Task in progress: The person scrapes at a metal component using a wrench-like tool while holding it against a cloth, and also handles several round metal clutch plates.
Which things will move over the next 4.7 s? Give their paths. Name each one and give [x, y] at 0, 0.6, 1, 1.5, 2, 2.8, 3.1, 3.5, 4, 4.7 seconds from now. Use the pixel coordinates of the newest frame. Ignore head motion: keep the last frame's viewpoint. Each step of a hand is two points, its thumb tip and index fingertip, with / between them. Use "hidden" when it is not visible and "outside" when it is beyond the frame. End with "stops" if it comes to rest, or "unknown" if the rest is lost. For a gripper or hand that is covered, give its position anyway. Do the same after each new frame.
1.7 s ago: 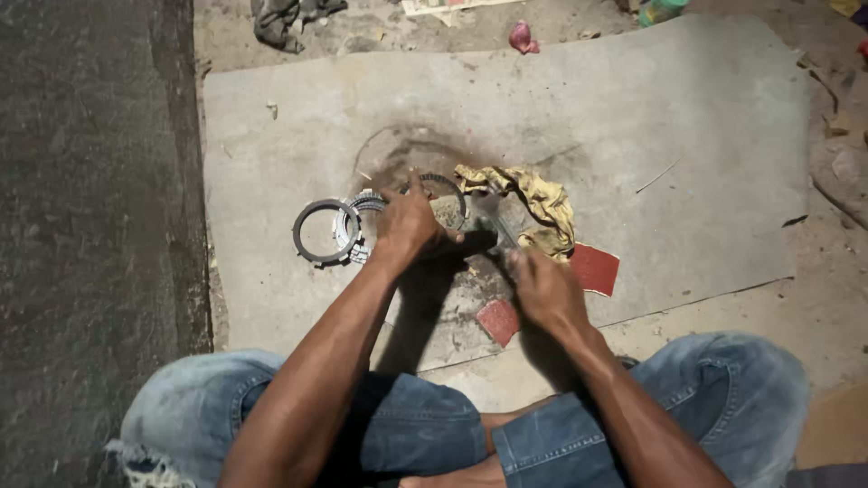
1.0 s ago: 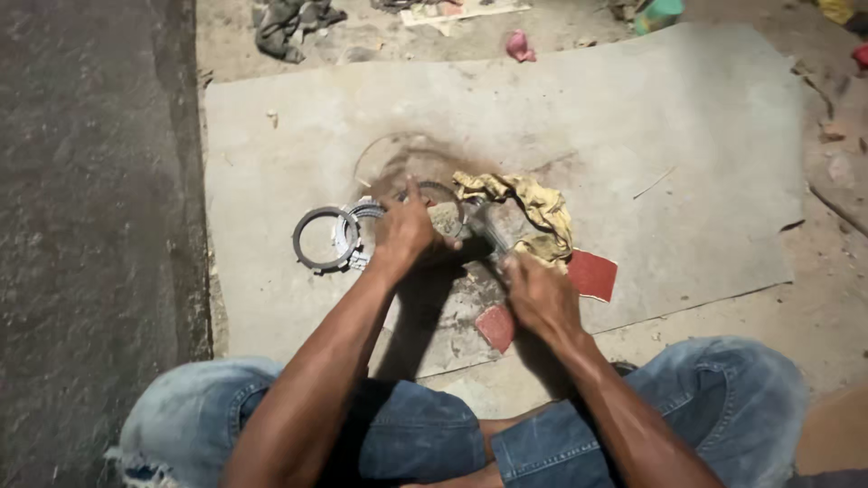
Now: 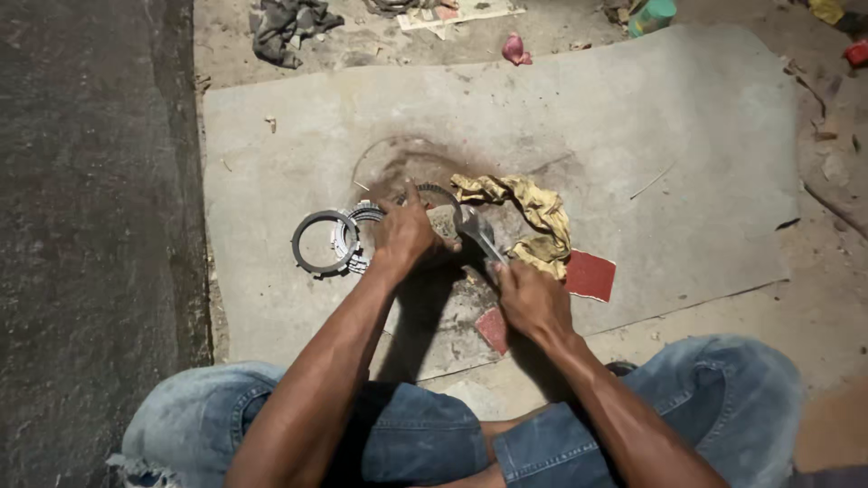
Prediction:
open-end steel wrench: [490, 249] [490, 254] [487, 250] [507, 231] [488, 256] [511, 231] [516, 239] [492, 256] [529, 216] [508, 241]
left hand: [447, 239]/[402, 182] [457, 249]/[404, 176] [447, 231]/[401, 172] [452, 244]/[401, 174] [454, 250]/[399, 179] [457, 251]/[398, 177] [434, 238]/[402, 177] [428, 224]/[396, 163] [428, 228]/[401, 184] [425, 224]/[401, 183]
right hand: [501, 263]/[512, 286] [495, 268]/[502, 283] [497, 270]/[505, 294] [515, 253]/[510, 269] [499, 273]/[505, 290] [518, 255]/[517, 273] [515, 262]/[519, 269] [501, 279]/[502, 279] [536, 252]/[528, 256] [517, 265]/[516, 274]

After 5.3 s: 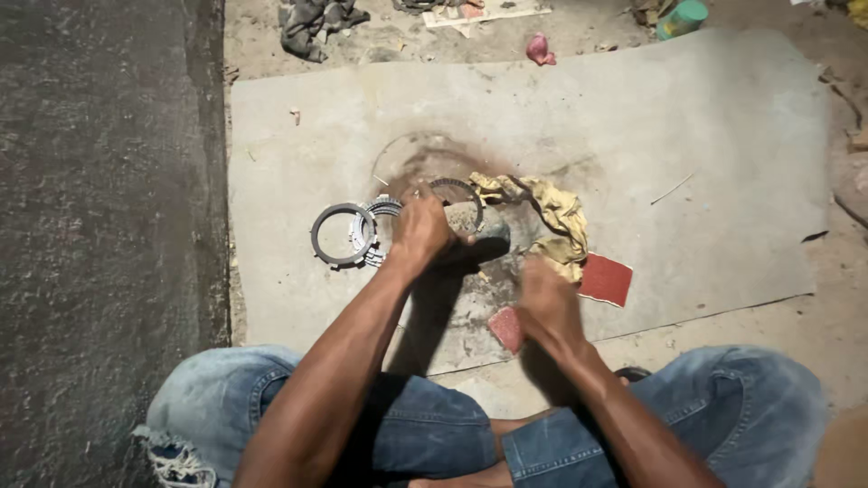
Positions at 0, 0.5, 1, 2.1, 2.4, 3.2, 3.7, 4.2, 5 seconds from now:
open-end steel wrench: [522, 240] [504, 247] [534, 215] [556, 217] [544, 219] [510, 255] [519, 239] [520, 239] [505, 246]
left hand: [469, 234]/[410, 180] [447, 229]/[412, 186] [441, 222]/[408, 188] [467, 237]/[414, 186] [475, 245]/[417, 193] [472, 244]/[425, 203] [475, 246]/[416, 194] [463, 243]/[428, 209] [474, 246]/[422, 205]
right hand: [526, 262]/[524, 277] [514, 266]/[522, 273] [535, 254]/[531, 262] [552, 251]/[542, 258] [543, 258]/[545, 260] [519, 264]/[522, 283] [532, 261]/[531, 267] [521, 256]/[519, 258] [520, 264]/[520, 271]

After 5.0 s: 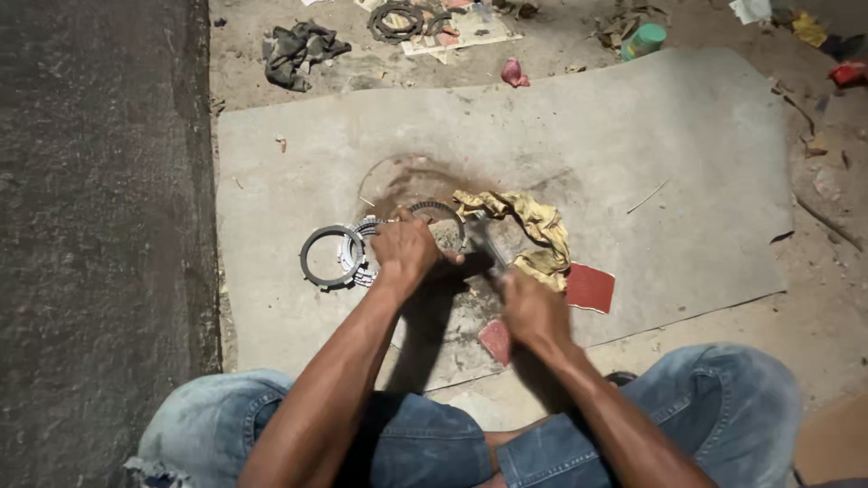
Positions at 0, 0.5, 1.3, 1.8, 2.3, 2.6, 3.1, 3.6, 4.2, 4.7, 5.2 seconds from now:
open-end steel wrench: [492, 258] [511, 243] [497, 258] [517, 233] [545, 215] [538, 213] [505, 250] [499, 245] [490, 256] [496, 246] [519, 222]
left hand: [462, 259]/[410, 221] [461, 261]/[399, 214] [460, 264]/[417, 222] [457, 262]/[420, 227] [462, 260]/[398, 217] [452, 250]/[396, 211] [434, 233]/[423, 218] [447, 245]/[394, 206] stops
right hand: [507, 274]/[508, 281] [523, 265]/[522, 271] [509, 271]/[513, 277] [530, 257]/[523, 265] [543, 240]/[534, 254] [542, 250]/[533, 261] [516, 252]/[517, 258] [515, 262]/[518, 269] [507, 263]/[511, 289] [508, 259]/[513, 268] [529, 249]/[522, 264]

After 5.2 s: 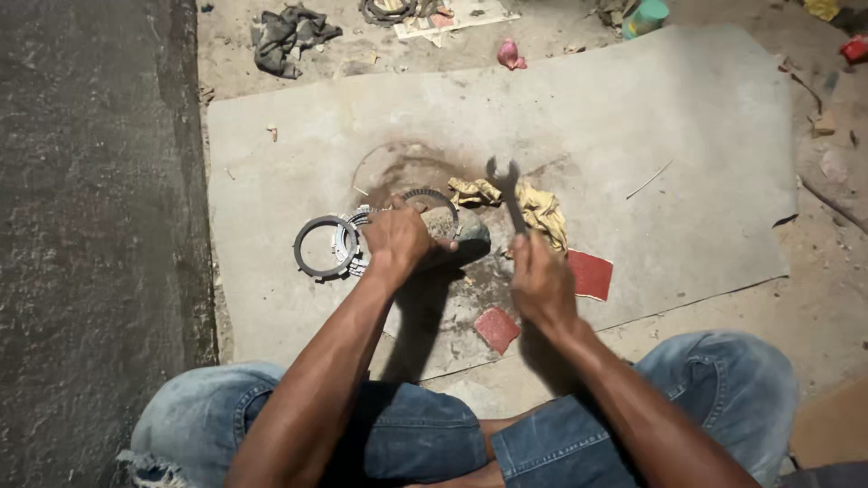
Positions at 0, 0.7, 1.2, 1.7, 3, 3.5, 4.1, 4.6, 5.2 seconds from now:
open-end steel wrench: [514, 213] [511, 212] [484, 245] [504, 226] [506, 226] [482, 253] [485, 261] [494, 251] [540, 205]
left hand: [441, 241]/[389, 198] [451, 245]/[383, 199] [428, 233]/[387, 202] [435, 237]/[385, 198] [454, 250]/[413, 216] [455, 258]/[408, 208] [418, 233]/[398, 183] [406, 225]/[391, 182] [432, 240]/[397, 189]
right hand: [524, 240]/[517, 256] [518, 247]/[513, 260] [496, 265]/[502, 273] [511, 251]/[513, 264] [512, 253]/[509, 270] [490, 268]/[506, 283] [495, 280]/[499, 267] [501, 269]/[504, 264] [540, 244]/[533, 245]

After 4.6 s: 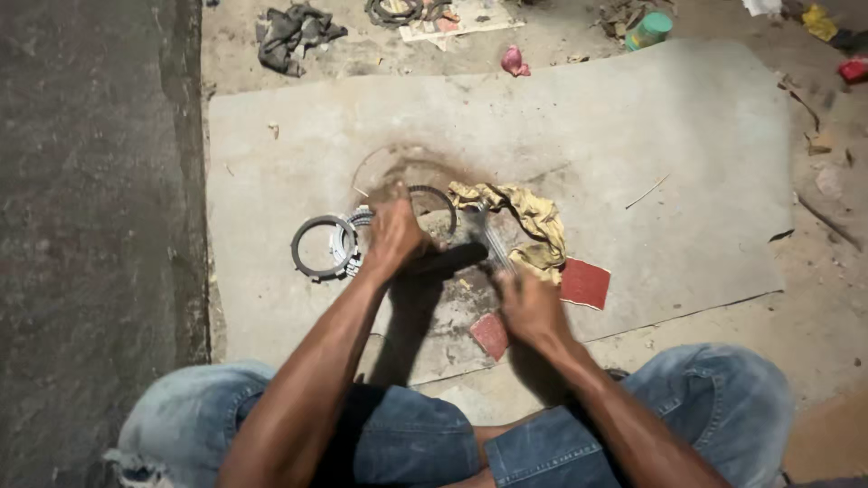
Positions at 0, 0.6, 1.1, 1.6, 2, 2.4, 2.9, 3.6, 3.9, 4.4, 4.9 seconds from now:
open-end steel wrench: [495, 249] [543, 204] [481, 261] [514, 233] [532, 211] [528, 214] [492, 257] [498, 254] [520, 233] [489, 256] [512, 235]
left hand: [408, 221]/[394, 177] [433, 237]/[400, 184] [416, 227]/[399, 184] [425, 235]/[397, 184] [426, 233]/[399, 186] [414, 219]/[399, 182] [426, 228]/[398, 183] [435, 238]/[398, 183] [442, 245]/[399, 185] [419, 227]/[399, 180] [414, 227]/[399, 184]
right hand: [502, 268]/[505, 263] [542, 243]/[534, 244] [491, 277]/[495, 284] [518, 255]/[520, 265] [530, 251]/[525, 260] [534, 250]/[526, 258] [501, 264]/[500, 280] [507, 260]/[501, 269] [519, 257]/[512, 267] [499, 274]/[506, 287] [517, 259]/[513, 272]

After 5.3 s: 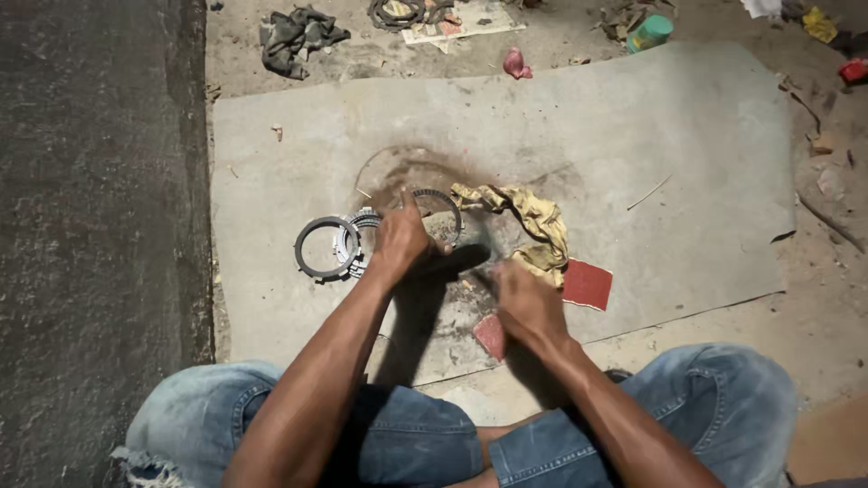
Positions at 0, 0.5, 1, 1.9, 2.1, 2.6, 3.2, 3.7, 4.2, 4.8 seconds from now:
open-end steel wrench: [492, 252] [494, 245] [568, 203] [530, 227] [513, 230] [547, 212] [516, 218] [548, 203] [482, 259] [526, 217]
left hand: [413, 227]/[398, 185] [414, 229]/[395, 184] [445, 245]/[394, 187] [443, 243]/[392, 187] [436, 241]/[393, 186] [440, 243]/[397, 189] [435, 234]/[395, 181] [429, 233]/[397, 186] [441, 241]/[392, 186] [415, 223]/[395, 183]
right hand: [502, 266]/[499, 274] [506, 260]/[511, 272] [556, 239]/[545, 242] [517, 256]/[511, 257] [523, 258]/[517, 262] [537, 241]/[527, 252] [523, 238]/[519, 244] [546, 239]/[536, 250] [492, 275]/[498, 289] [526, 247]/[520, 260]

